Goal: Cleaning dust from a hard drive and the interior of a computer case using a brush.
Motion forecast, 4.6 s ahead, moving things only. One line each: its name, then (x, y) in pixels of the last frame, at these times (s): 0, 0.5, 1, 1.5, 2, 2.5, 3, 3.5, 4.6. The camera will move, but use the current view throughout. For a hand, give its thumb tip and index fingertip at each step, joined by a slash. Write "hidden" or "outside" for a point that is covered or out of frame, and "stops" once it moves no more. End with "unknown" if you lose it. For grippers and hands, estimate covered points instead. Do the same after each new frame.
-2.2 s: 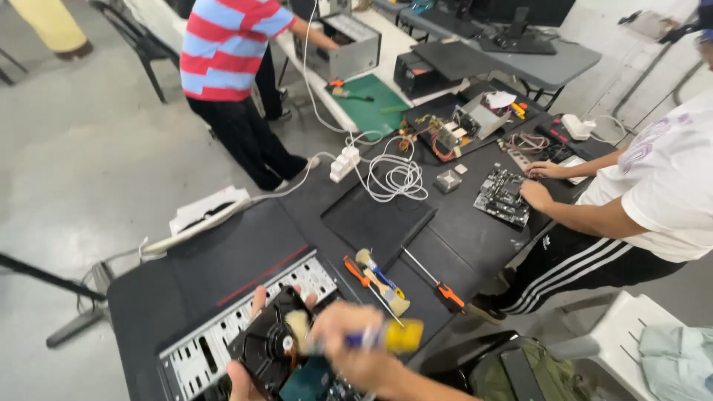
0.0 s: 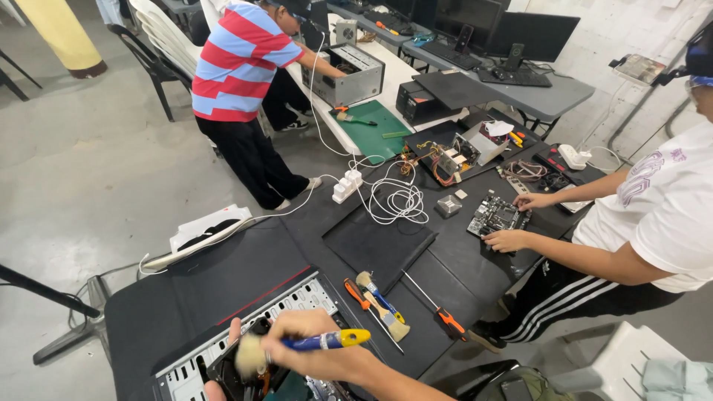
paintbrush with blue and yellow handle: (303, 344) (282, 379) (299, 342) (321, 369) (338, 343) (343, 376) (345, 355) (345, 358) (347, 385)
right hand: (263, 348)/(275, 356) (250, 353)/(261, 363) (266, 347)/(276, 356) (279, 365)/(297, 373) (297, 348)/(309, 358) (297, 375)/(306, 385) (306, 349)/(318, 356) (295, 358)/(310, 371) (297, 382)/(309, 393)

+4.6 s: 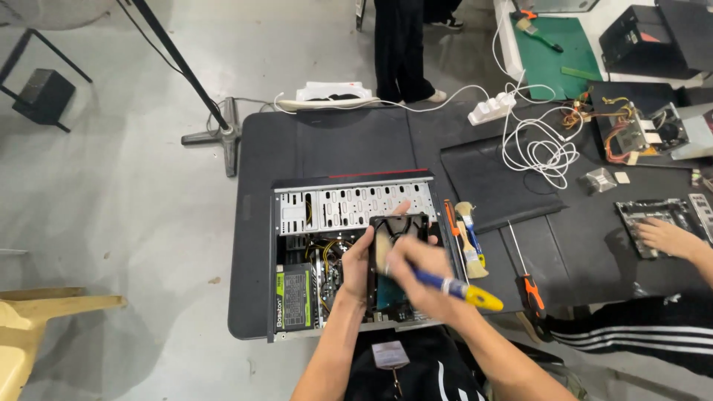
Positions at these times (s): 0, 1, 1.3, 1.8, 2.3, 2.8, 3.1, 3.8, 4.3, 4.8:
black hard drive with teal circuit board: (398, 263) (370, 271) (366, 267) (375, 270) (380, 265) (370, 267) (374, 266) (376, 265) (373, 261) (387, 264)
paintbrush with blue and yellow handle: (437, 281) (426, 251) (423, 266) (430, 251) (419, 286) (429, 261) (424, 289) (416, 296) (439, 247) (435, 263)
left hand: (368, 224)/(403, 206) (347, 227)/(375, 204) (341, 226)/(368, 202) (353, 227)/(382, 217) (353, 233)/(380, 214) (353, 225)/(380, 205) (356, 228)/(386, 202) (350, 229)/(382, 200) (352, 228)/(381, 203) (361, 228)/(394, 201)
right hand: (394, 253)/(398, 267) (390, 229)/(394, 247) (387, 245)/(393, 260) (393, 229)/(393, 242) (376, 260)/(382, 275) (398, 239)/(405, 255) (387, 261)/(394, 273) (374, 265)/(381, 276) (405, 230)/(408, 245) (394, 232)/(394, 246)

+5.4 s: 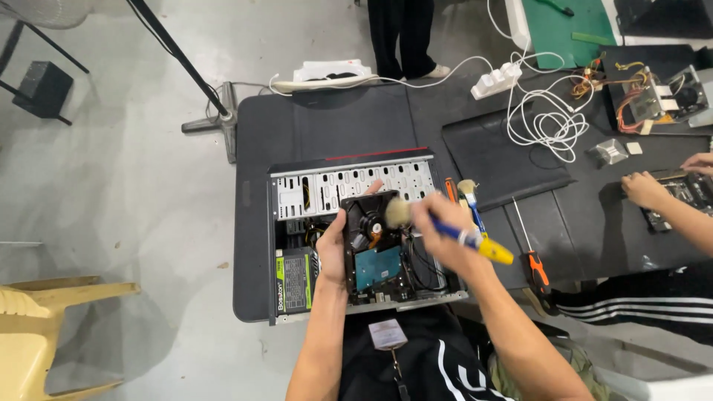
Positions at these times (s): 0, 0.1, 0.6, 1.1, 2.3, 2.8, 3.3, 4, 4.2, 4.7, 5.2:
black hard drive with teal circuit board: (373, 247) (387, 252) (384, 247) (388, 256) (382, 247) (382, 249) (385, 253) (387, 256) (406, 254) (389, 246) (388, 242)
paintbrush with blue and yellow handle: (449, 231) (457, 235) (430, 285) (455, 272) (477, 246) (456, 261) (432, 275) (450, 248) (456, 271) (461, 259) (441, 313)
left hand: (351, 203)/(386, 185) (364, 203)/(396, 193) (351, 213)/(391, 184) (371, 222)/(408, 193) (356, 213)/(387, 184) (355, 218)/(386, 187) (363, 222)/(394, 189) (361, 209)/(395, 179) (379, 213)/(414, 183) (359, 212)/(403, 183) (351, 204)/(391, 176)
right hand: (413, 213)/(416, 227) (407, 211)/(409, 225) (390, 261)/(398, 270) (412, 248)/(417, 261) (435, 229)/(437, 245) (415, 234)/(417, 251) (396, 247)/(406, 263) (406, 229)/(414, 237) (406, 239)/(407, 256) (417, 235)/(415, 245) (442, 197)/(437, 211)

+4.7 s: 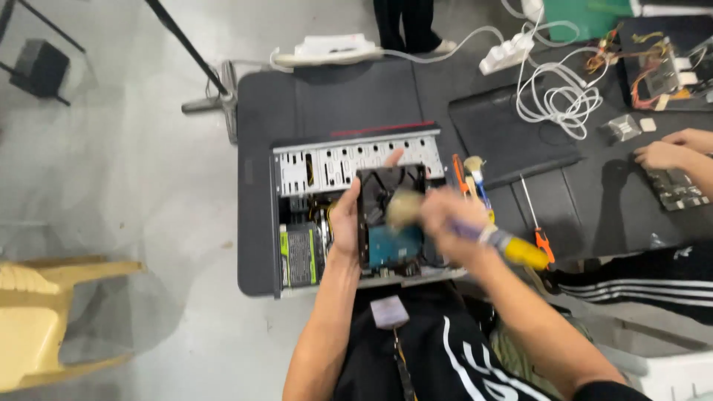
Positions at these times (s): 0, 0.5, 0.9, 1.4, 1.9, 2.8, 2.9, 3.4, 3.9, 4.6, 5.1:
black hard drive with teal circuit board: (393, 218) (392, 214) (386, 215) (383, 213) (378, 214) (398, 223) (403, 227) (396, 231) (388, 222) (397, 219) (394, 223)
paintbrush with blue and yellow handle: (468, 231) (446, 285) (474, 242) (424, 295) (424, 278) (451, 263) (486, 210) (489, 222) (480, 241) (475, 267) (450, 273)
left hand: (363, 183)/(408, 153) (355, 175)/(396, 146) (351, 174)/(395, 152) (349, 187)/(392, 155) (340, 184)/(382, 158) (381, 180)/(414, 169) (383, 190)/(415, 162) (377, 198)/(413, 168) (356, 187)/(398, 153) (375, 191)/(414, 155) (367, 200)/(410, 164)
right hand: (422, 207)/(421, 217) (449, 168)/(443, 182) (443, 211)/(436, 223) (406, 258)/(404, 257) (395, 233)/(401, 242) (400, 227)/(404, 228) (424, 195)/(424, 203) (436, 198)/(440, 212) (422, 211)/(432, 224) (422, 232)/(428, 244) (407, 242)/(411, 242)

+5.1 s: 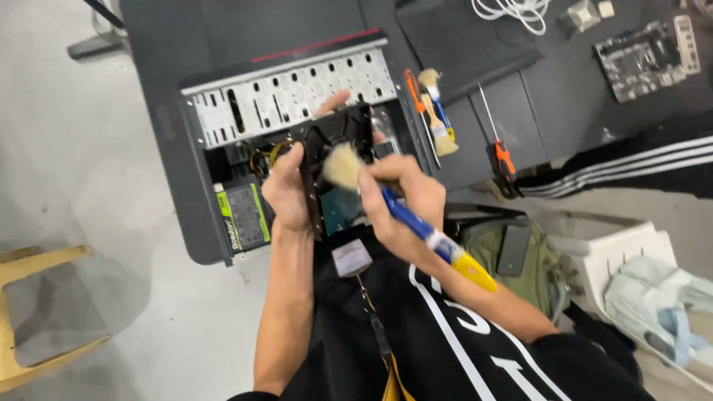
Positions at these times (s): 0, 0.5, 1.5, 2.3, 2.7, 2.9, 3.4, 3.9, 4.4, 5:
black hard drive with teal circuit board: (340, 169) (336, 176) (349, 172) (350, 158) (349, 149) (344, 142) (338, 135) (326, 133) (318, 129) (310, 126)
paintbrush with blue and yellow handle: (410, 218) (415, 199) (425, 200) (446, 187) (434, 200) (457, 189) (449, 204) (460, 204) (451, 203) (439, 215)
left hand: (299, 148)/(349, 92) (300, 147)/(347, 98) (308, 130)/(358, 95) (305, 121)/(358, 76) (310, 107)/(356, 63) (304, 99)/(344, 53) (296, 93)/(329, 43) (260, 98)/(294, 44) (249, 104)/(277, 52) (242, 114)/(267, 66)
right hand: (357, 192)/(362, 191) (358, 165)/(358, 170) (346, 182)/(358, 188) (366, 181)/(377, 190) (360, 188)/(369, 201) (376, 181)/(379, 190) (369, 196)/(371, 204) (398, 172)/(404, 188) (393, 164)/(401, 179) (387, 183)/(398, 198)

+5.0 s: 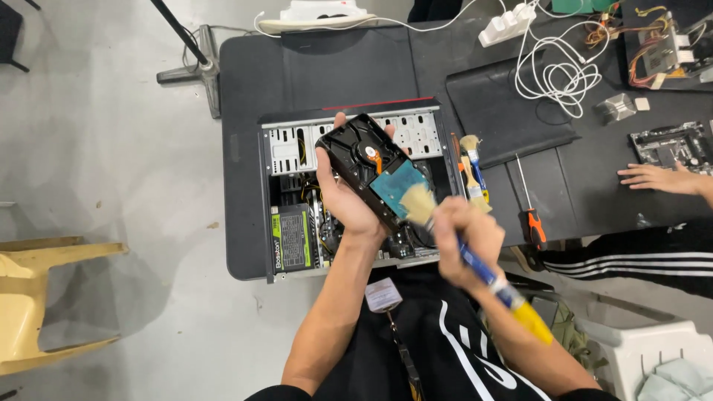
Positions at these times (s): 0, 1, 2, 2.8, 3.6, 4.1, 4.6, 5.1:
black hard drive with teal circuit board: (371, 169) (367, 172) (383, 176) (395, 196) (390, 196) (405, 205) (410, 211) (403, 206)
paintbrush with blue and yellow handle: (477, 264) (451, 291) (452, 293) (470, 242) (465, 208) (505, 182) (489, 237) (476, 223)
left hand: (319, 151)/(344, 117) (317, 161)/(331, 127) (341, 167)/(359, 119) (375, 195)/(408, 137) (362, 179)/(386, 128) (373, 193)/(396, 149) (387, 191)/(419, 144) (373, 179)/(408, 141)
right hand: (432, 228)/(439, 243) (428, 240)/(426, 246) (421, 243)/(425, 255) (406, 201)/(412, 214) (415, 180)/(420, 192) (456, 160)/(457, 179) (422, 217)/(430, 229) (418, 199)/(421, 207)

